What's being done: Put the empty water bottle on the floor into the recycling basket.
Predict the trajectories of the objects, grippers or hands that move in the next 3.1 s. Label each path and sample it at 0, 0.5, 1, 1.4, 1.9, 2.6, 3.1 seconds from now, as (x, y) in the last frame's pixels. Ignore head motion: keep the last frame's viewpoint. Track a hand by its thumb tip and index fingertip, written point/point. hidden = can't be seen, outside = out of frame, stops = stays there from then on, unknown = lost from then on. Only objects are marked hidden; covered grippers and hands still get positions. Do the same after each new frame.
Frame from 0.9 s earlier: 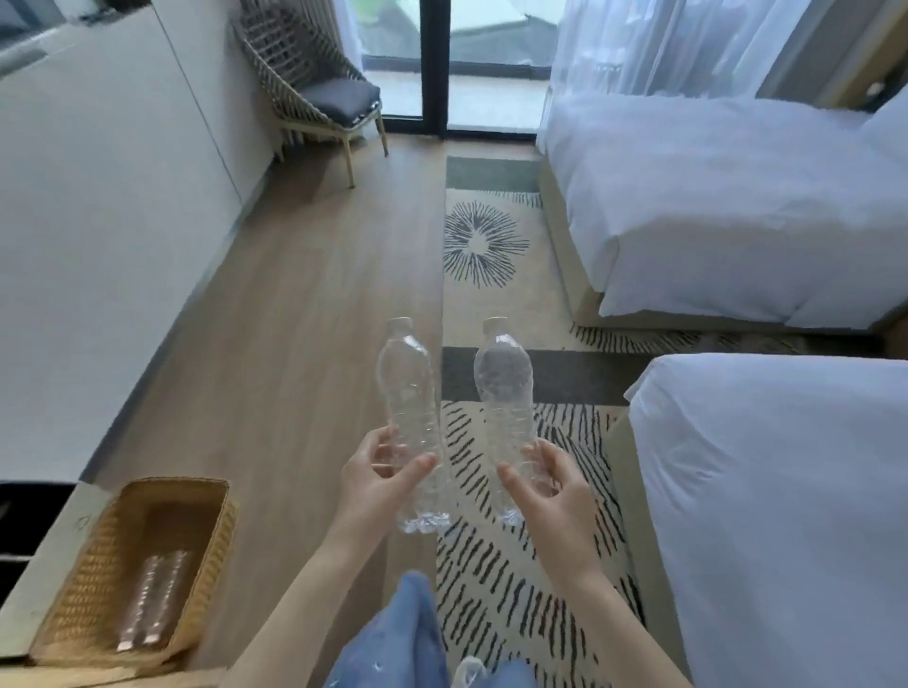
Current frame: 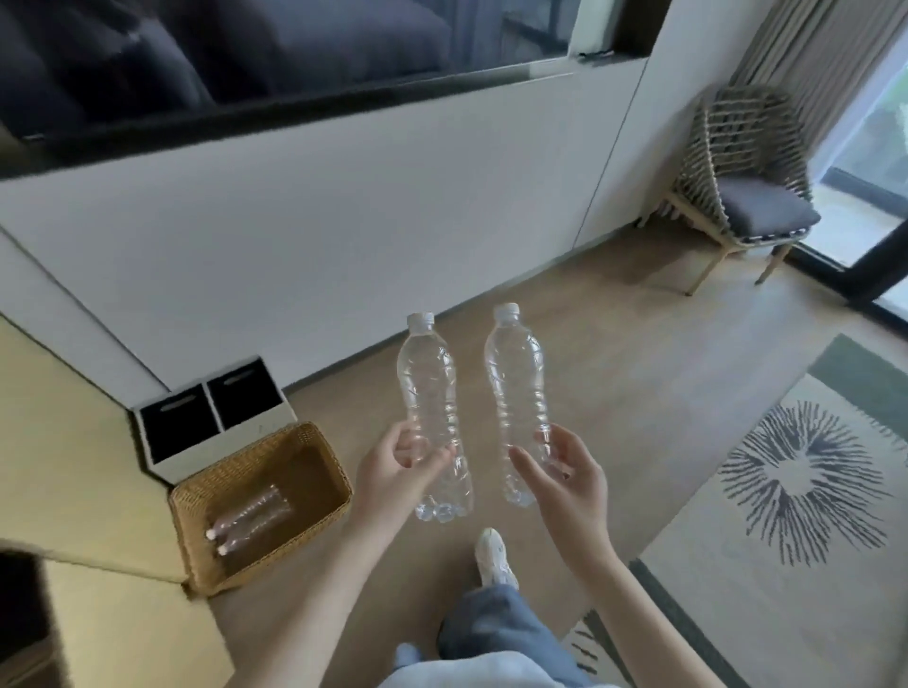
clear plastic bottle with white cap: (431, 417) (282, 367) (163, 435) (131, 432) (192, 460) (252, 532) (256, 545)
clear plastic bottle with white cap: (519, 404) (345, 304) (203, 354) (144, 361) (168, 420) (227, 490) (228, 498)
left hand: (452, 445)/(423, 417) (315, 370)/(285, 379) (182, 423)/(162, 448) (152, 415)/(143, 447) (200, 442)/(197, 469) (257, 517)/(259, 541) (266, 529)/(268, 549)
right hand: (510, 452)/(534, 428) (365, 332)/(368, 316) (220, 374)/(225, 357) (173, 375)/(169, 361) (193, 420)/(184, 414) (244, 487)/(236, 480) (247, 494)/(236, 482)

